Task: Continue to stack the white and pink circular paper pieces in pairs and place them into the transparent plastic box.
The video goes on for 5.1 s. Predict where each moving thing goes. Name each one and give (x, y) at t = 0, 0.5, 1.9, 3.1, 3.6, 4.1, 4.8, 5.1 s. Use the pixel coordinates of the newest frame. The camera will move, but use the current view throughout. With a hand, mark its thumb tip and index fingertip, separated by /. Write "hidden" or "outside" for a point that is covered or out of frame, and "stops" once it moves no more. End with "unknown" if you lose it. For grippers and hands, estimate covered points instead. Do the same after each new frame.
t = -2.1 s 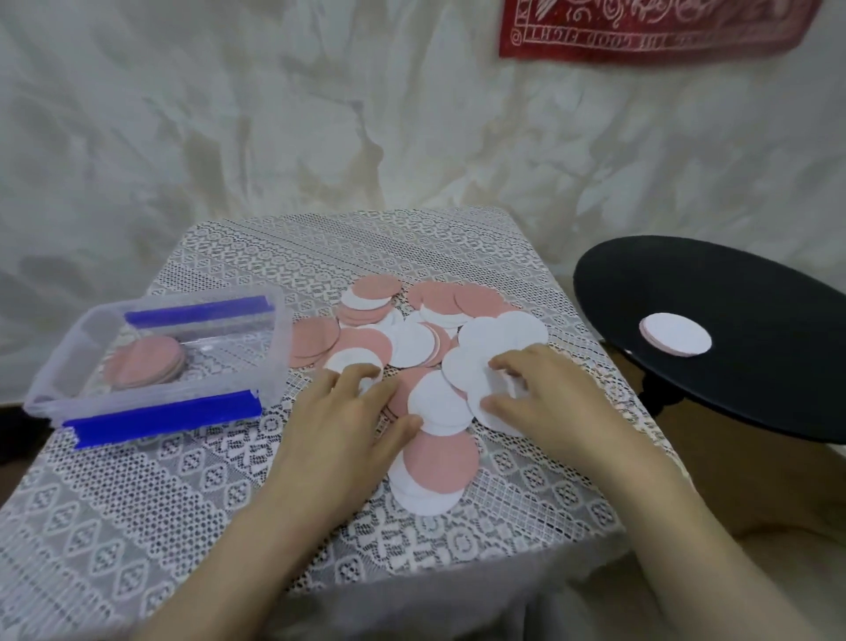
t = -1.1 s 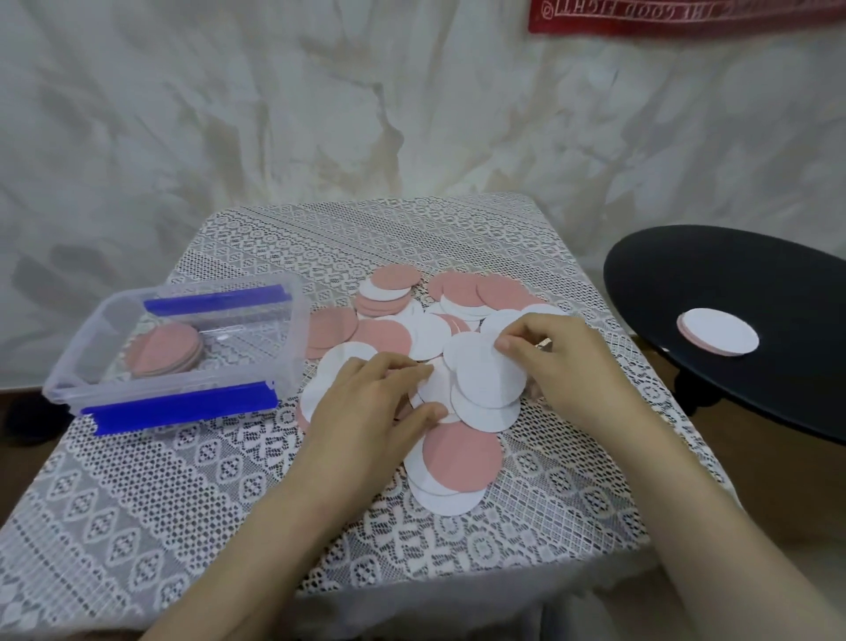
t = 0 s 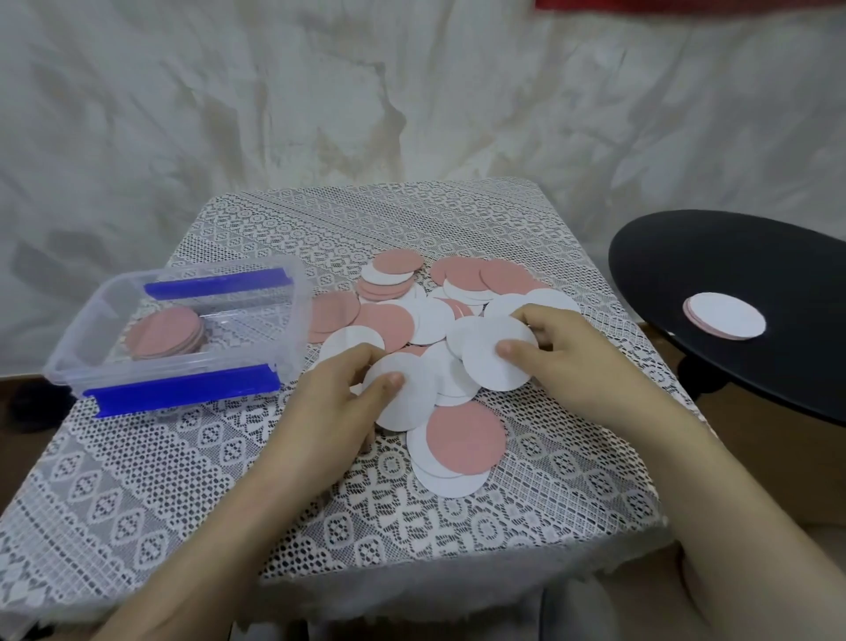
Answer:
pink paper circle: (465, 437) (465, 437) (412, 398) (325, 397) (166, 337) (148, 318) stops
white paper circle: (500, 353) (421, 402) hidden hidden hidden hidden hidden hidden
left hand: (394, 369)/(400, 375) (414, 388)/(430, 377) (399, 382)/(419, 368) (313, 393)/(304, 401) (151, 334)/(157, 323) (75, 328)/(69, 289) (78, 332)/(68, 276) (85, 338)/(74, 279)
right hand: (498, 343)/(495, 345) (431, 393)/(437, 390) (435, 373)/(442, 367) (346, 397)/(350, 399) (202, 324)/(199, 321) (173, 305)/(172, 307) (176, 348)/(172, 325) (176, 345)/(175, 322)

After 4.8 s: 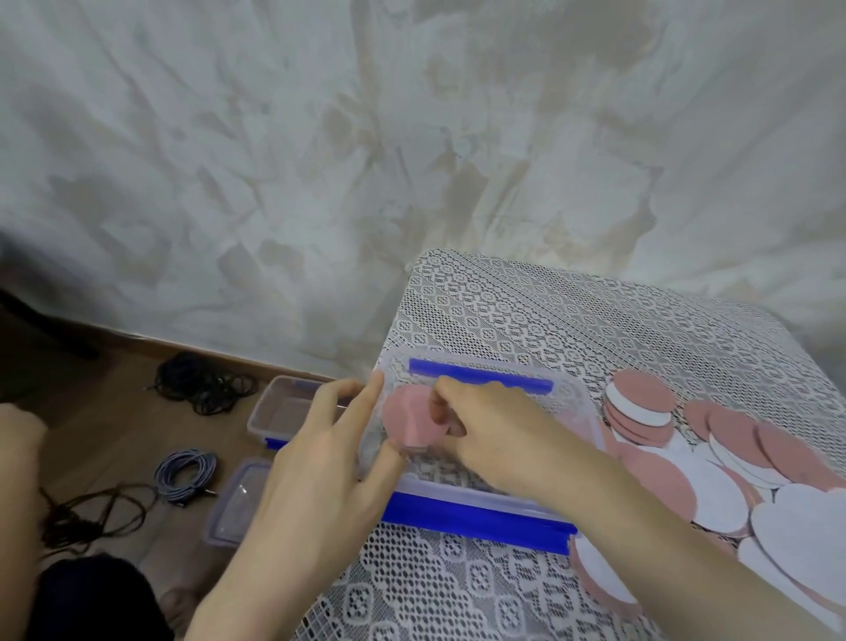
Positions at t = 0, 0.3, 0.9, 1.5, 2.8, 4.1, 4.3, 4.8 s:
pink paper circle: (415, 416) (417, 411) (427, 417) (437, 424) stops
white paper circle: hidden hidden hidden (801, 598) (779, 567) (740, 639) (740, 633) (750, 635)
white paper circle: outside outside outside outside outside outside outside (734, 574)
left hand: (397, 432)/(383, 358) (393, 434)/(385, 360) (488, 420)/(461, 360) (753, 595)/(709, 528) (751, 604)/(716, 555) (724, 605)/(716, 613) (721, 594)/(724, 604) (694, 596)/(751, 605)
right hand: (435, 443)/(438, 419) (435, 439)/(438, 414) (535, 414)/(539, 365) (805, 587)/(791, 521) (772, 575)/(768, 512) outside outside (812, 608)/(804, 612)

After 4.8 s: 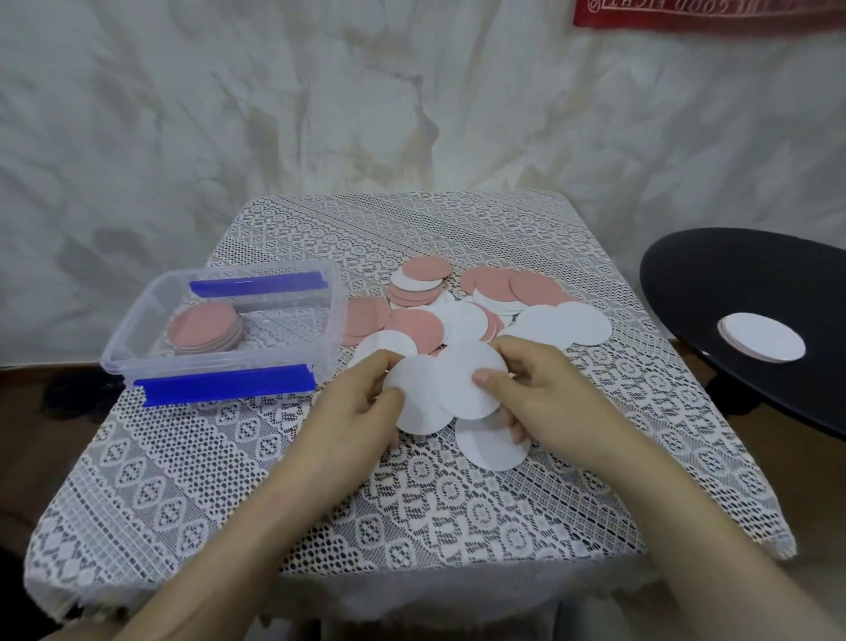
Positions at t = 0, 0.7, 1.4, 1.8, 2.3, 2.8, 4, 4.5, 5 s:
white paper circle: (469, 379) (416, 394) (410, 392) (402, 393) hidden hidden hidden hidden hidden
white paper circle: (493, 440) (490, 439) (468, 453) (484, 452) (417, 412) (404, 412) (400, 422) (276, 352) (201, 290)
left hand: (392, 386)/(424, 377) (409, 384)/(423, 376) (402, 383)/(415, 377) (394, 382)/(411, 371) (414, 396)/(431, 386) (411, 404)/(414, 391) (395, 413)/(384, 425) (301, 351)/(286, 374) (158, 313)/(166, 295)
right hand: (478, 370)/(466, 373) (477, 430)/(470, 399) (457, 469)/(443, 402) (469, 433)/(494, 425) (434, 395)/(443, 404) (426, 406)/(448, 418) (415, 420)/(441, 433) (326, 354)/(318, 340) (260, 294)/(251, 294)

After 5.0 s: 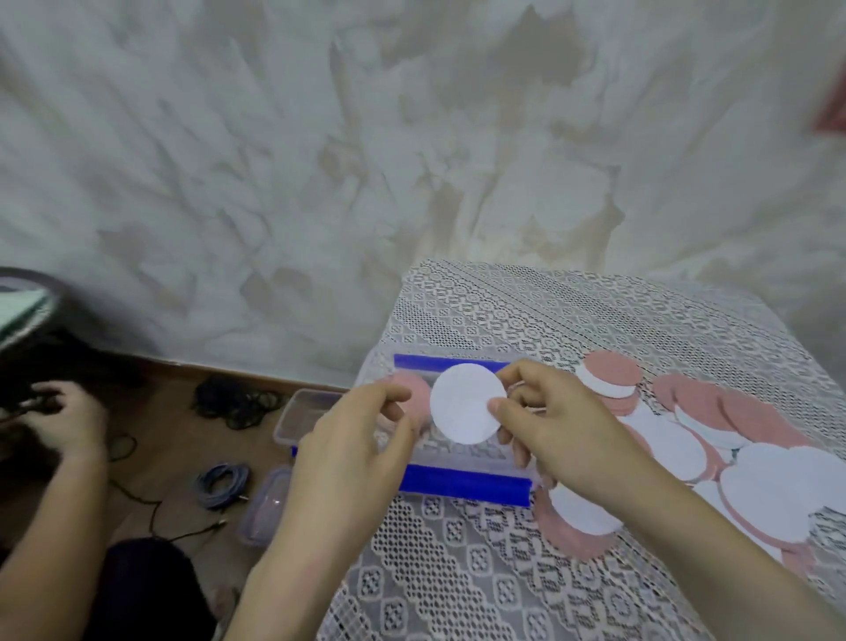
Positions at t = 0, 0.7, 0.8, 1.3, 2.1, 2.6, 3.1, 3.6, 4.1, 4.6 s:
white paper circle: (468, 403) (405, 404) (405, 403) (403, 404) (402, 396) (420, 405) stops
white paper circle: (767, 500) (767, 500) (767, 500) (767, 500) (767, 500) (767, 500) (765, 500) (763, 500) (732, 522) (725, 520)
left hand: (412, 410)/(416, 391) (390, 399)/(366, 346) (389, 398)/(365, 345) (385, 405)/(367, 349) (385, 407)/(370, 353) (438, 404)/(416, 373) (662, 469)/(633, 426) (666, 504)/(645, 465) (659, 531)/(629, 474) (673, 540)/(631, 466)
right hand: (496, 400)/(490, 400) (399, 417)/(422, 403) (391, 437)/(423, 403) (403, 431)/(415, 396) (403, 423)/(409, 387) (469, 409)/(482, 377) (718, 470)/(713, 419) (759, 504)/(745, 471) (741, 530)/(742, 482) (731, 528)/(731, 483)

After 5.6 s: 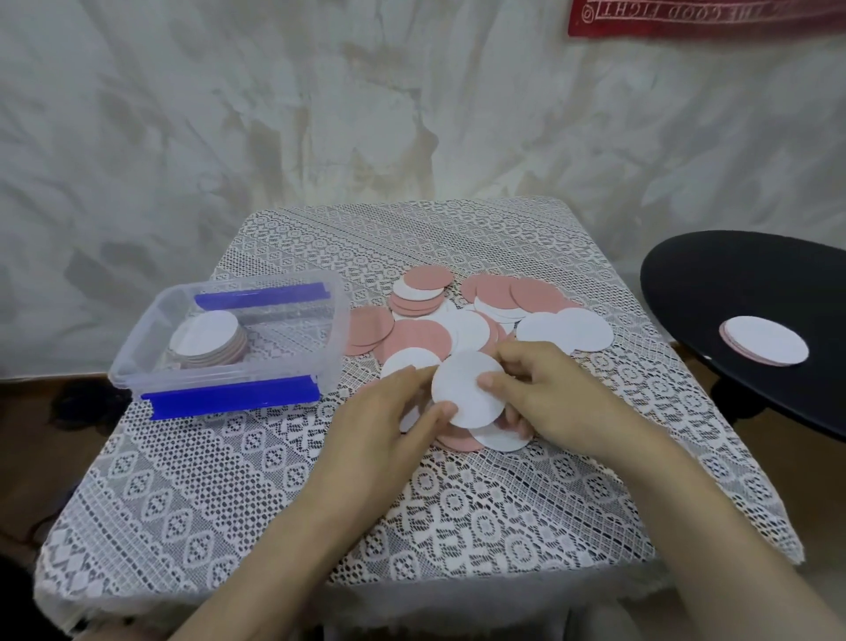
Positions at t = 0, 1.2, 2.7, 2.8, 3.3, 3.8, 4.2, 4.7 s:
white paper circle: (469, 389) (375, 419) (376, 411) (377, 411) (376, 407) hidden hidden hidden
white paper circle: (410, 370) (410, 370) (408, 369) (409, 369) (408, 355) (347, 437) stops
left hand: (454, 401)/(451, 372) (363, 409)/(379, 396) (366, 399)/(380, 382) (367, 400)/(381, 385) (351, 390)/(377, 382) (354, 429)/(369, 408) (364, 435)/(373, 411) (354, 438)/(338, 453)
right hand: (484, 375)/(478, 384) (454, 365)/(449, 345) (413, 385)/(425, 347) (413, 385)/(425, 349) (433, 344)/(428, 358) (387, 428)/(392, 442) (380, 438)/(369, 421) (370, 443)/(387, 454)

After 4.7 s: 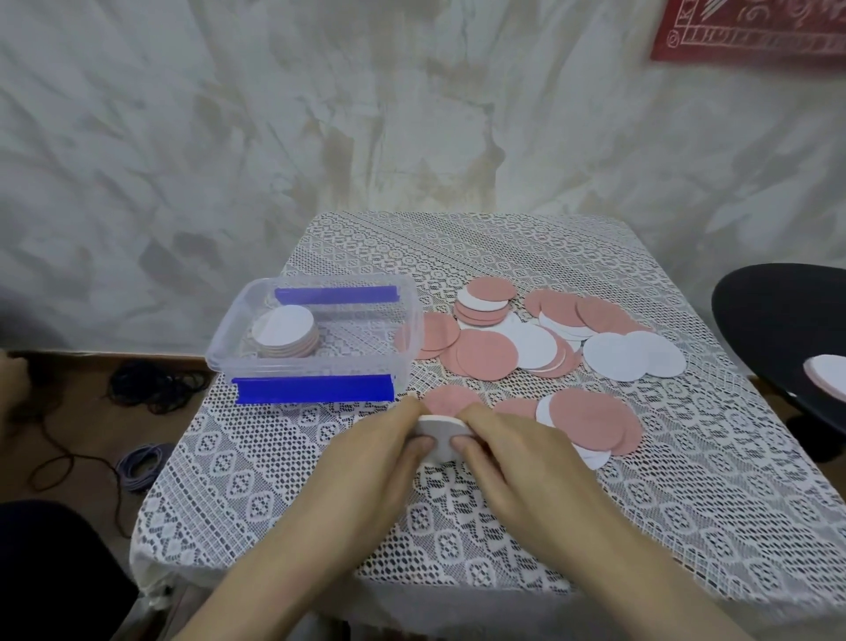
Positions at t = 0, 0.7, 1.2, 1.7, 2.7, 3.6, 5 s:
white paper circle: (440, 437) (298, 335) (267, 318) (266, 319) hidden (303, 321) (303, 321)
pink paper circle: (587, 418) (587, 418) (587, 418) (587, 418) (587, 418) (577, 415) (539, 410)
left hand: (433, 440)/(422, 452) (280, 336)/(280, 333) (240, 320)/(226, 286) (237, 325)/(227, 286) (315, 323)/(302, 295) (537, 395)/(526, 383) (553, 398)/(533, 397)
right hand: (453, 446)/(468, 459) (339, 329)/(320, 325) (299, 307)/(290, 295) (270, 354)/(290, 317) (330, 300)/(346, 283) (571, 399)/(566, 382) (559, 405)/(553, 413)

